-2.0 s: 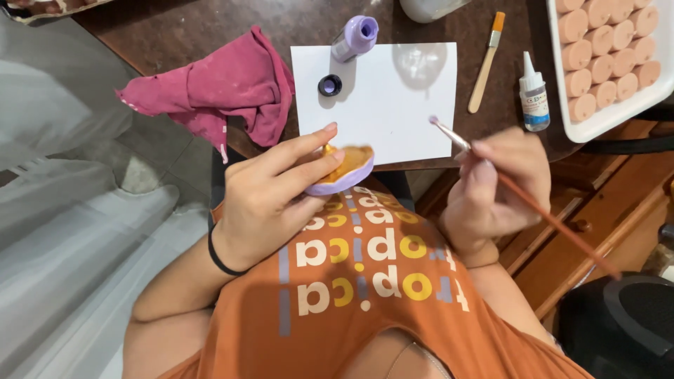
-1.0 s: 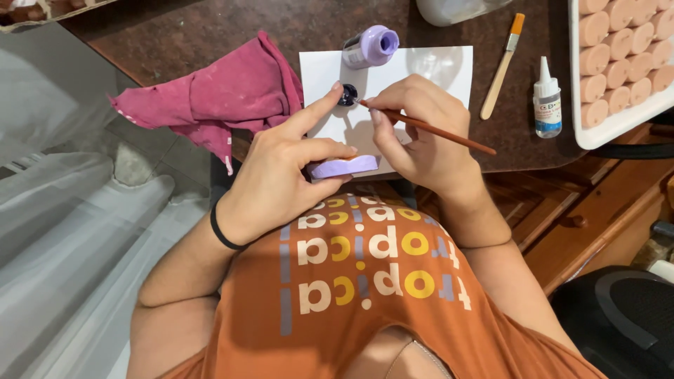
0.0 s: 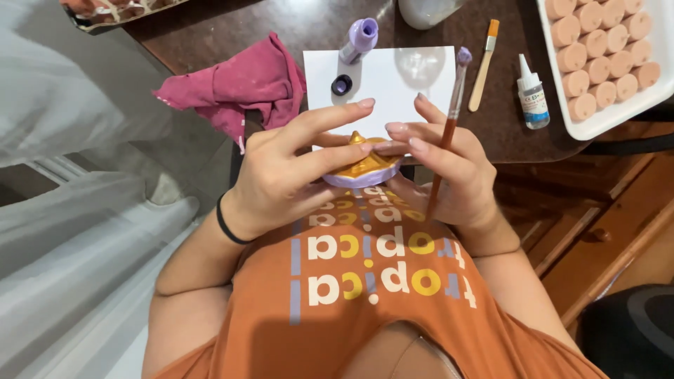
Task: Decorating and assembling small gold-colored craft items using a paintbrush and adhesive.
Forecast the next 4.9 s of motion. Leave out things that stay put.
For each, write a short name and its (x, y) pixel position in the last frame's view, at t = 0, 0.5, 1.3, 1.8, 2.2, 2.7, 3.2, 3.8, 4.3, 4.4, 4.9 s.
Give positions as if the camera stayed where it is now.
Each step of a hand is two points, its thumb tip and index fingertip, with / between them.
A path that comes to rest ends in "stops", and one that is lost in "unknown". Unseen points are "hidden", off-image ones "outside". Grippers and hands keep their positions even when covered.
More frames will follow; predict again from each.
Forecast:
gold ribbed conical craft piece with lilac rim: (361, 165) (365, 190) (380, 150) stops
thin paintbrush with red-brown handle: (449, 132) (499, 149) (533, 197) (516, 214) (519, 212) (508, 211) (508, 213) (505, 215) (502, 218) (502, 217) (492, 230)
left hand: (357, 166)/(368, 146) (357, 190)/(369, 151) (367, 167)/(380, 139) (365, 153)/(385, 147) (361, 156)/(382, 147) (361, 161)/(381, 154) (358, 162)/(382, 155) stops
right hand: (390, 174)/(413, 146) (406, 197)/(470, 158) (508, 191)/(511, 178) (477, 196)/(470, 188) (479, 194)/(473, 188) (471, 195)/(464, 187) (472, 193)/(466, 186) (471, 199)/(465, 192) (470, 203)/(468, 194) (469, 202)/(467, 192) (460, 218)/(452, 209)

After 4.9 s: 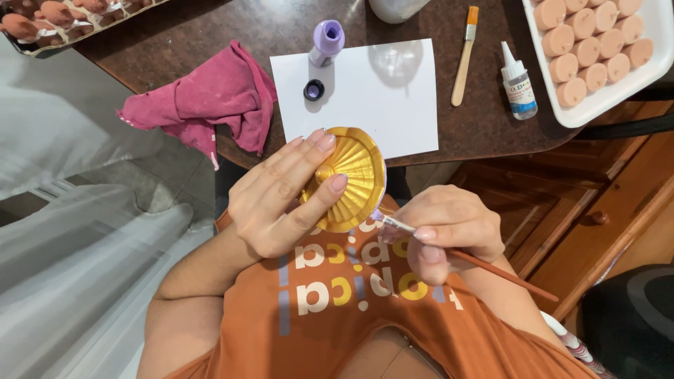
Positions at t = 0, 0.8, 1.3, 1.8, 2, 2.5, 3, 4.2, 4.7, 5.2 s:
thin paintbrush with red-brown handle: (463, 256) (459, 259) (458, 262) (455, 267) (453, 270) (457, 267) (473, 265) (447, 275) (468, 262) (474, 255)
left hand: (316, 192)/(341, 180) (315, 194)/(340, 178) (316, 193)/(341, 177) (315, 195)/(341, 178) (313, 195)/(340, 179) (316, 197)/(341, 181) (316, 195)/(338, 181) (321, 184)/(338, 169) stops
right hand: (431, 244)/(423, 234) (417, 249)/(416, 238) (420, 245)/(416, 241) (414, 250)/(411, 246) (412, 254)/(407, 250) (418, 251)/(415, 243) (438, 238)/(432, 238) (409, 251)/(400, 246) (426, 234)/(420, 226) (434, 227)/(423, 223)

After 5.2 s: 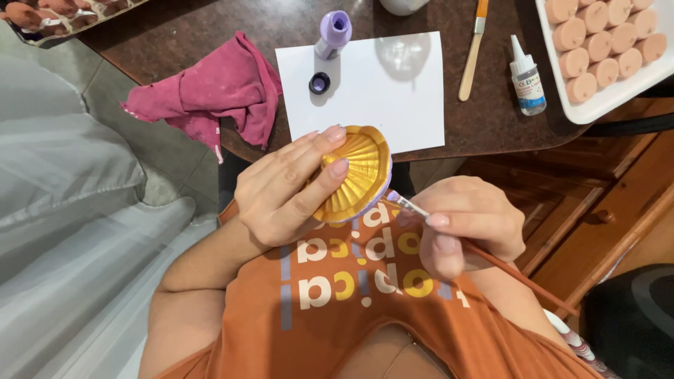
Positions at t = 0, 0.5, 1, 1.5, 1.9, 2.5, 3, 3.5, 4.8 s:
thin paintbrush with red-brown handle: (481, 253) (482, 239) (495, 222) (450, 274) (464, 270) (480, 254) (483, 253) (473, 258) (464, 268)
right hand: (441, 224)/(430, 219) (445, 199)/(437, 191) (442, 200)/(431, 203) (415, 249)/(399, 240) (417, 236)/(411, 227) (445, 213)/(442, 208) (450, 211)/(446, 206) (439, 219)/(435, 215) (423, 244)/(420, 229)

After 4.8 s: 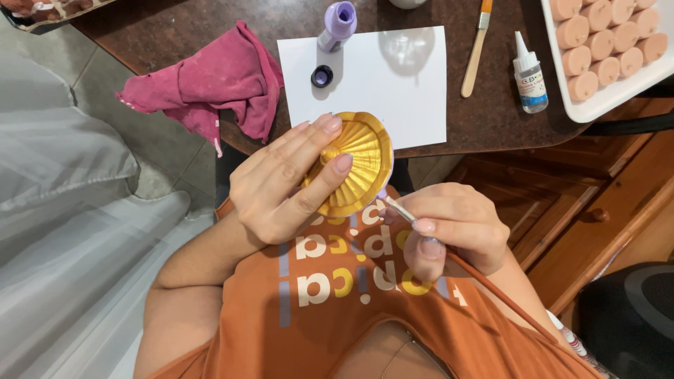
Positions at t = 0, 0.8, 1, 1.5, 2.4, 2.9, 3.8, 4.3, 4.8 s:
gold ribbed conical craft piece with lilac rim: (350, 164) (349, 165) (348, 165) (347, 163) (347, 163) (346, 162) (321, 159) (329, 149) (327, 150)
thin paintbrush with red-brown handle: (467, 266) (466, 259) (460, 268) (456, 274) (490, 240) (457, 275) (437, 110) (398, 97) (490, 93)
left hand: (324, 174)/(346, 158) (323, 174)/(345, 160) (324, 174)/(342, 158) (322, 171)/(341, 157) (331, 184)/(342, 156) (324, 179)/(340, 155) (328, 162)/(334, 139) (324, 151)/(343, 132) (325, 152)/(337, 132)
right hand: (426, 242)/(423, 227) (430, 234)/(420, 221) (417, 243)/(407, 229) (409, 247)/(401, 230) (442, 210)/(425, 204) (413, 249)/(399, 234) (386, 91)/(380, 91) (349, 81)/(346, 85) (437, 77)/(430, 77)

